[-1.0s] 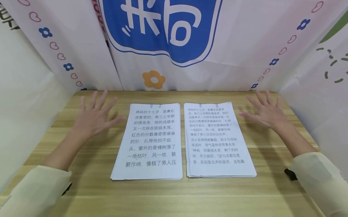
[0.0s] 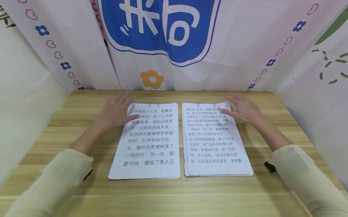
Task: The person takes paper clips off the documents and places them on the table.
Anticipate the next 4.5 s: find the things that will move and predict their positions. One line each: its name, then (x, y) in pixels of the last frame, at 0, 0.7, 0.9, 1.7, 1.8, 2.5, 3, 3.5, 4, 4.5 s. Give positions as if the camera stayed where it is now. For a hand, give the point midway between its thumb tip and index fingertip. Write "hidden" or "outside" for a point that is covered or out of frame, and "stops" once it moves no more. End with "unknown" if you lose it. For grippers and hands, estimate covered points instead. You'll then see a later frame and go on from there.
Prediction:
right hand: (218, 102) (200, 104) (196, 104) (185, 106) (184, 106) (169, 103) (166, 105) (166, 105) (168, 104) (168, 101)

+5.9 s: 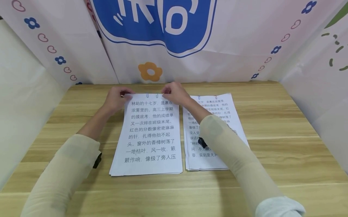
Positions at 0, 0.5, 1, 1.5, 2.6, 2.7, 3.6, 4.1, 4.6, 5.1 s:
right hand: (157, 94) (150, 93) (145, 92) stops

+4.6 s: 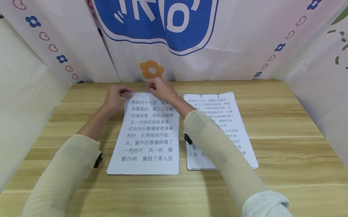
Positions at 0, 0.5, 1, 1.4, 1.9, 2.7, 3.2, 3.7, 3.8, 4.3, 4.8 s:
right hand: (143, 89) (144, 90) (144, 90) (144, 90) (145, 90) (146, 90) (148, 89) (150, 88) (150, 88) (149, 89) (148, 89)

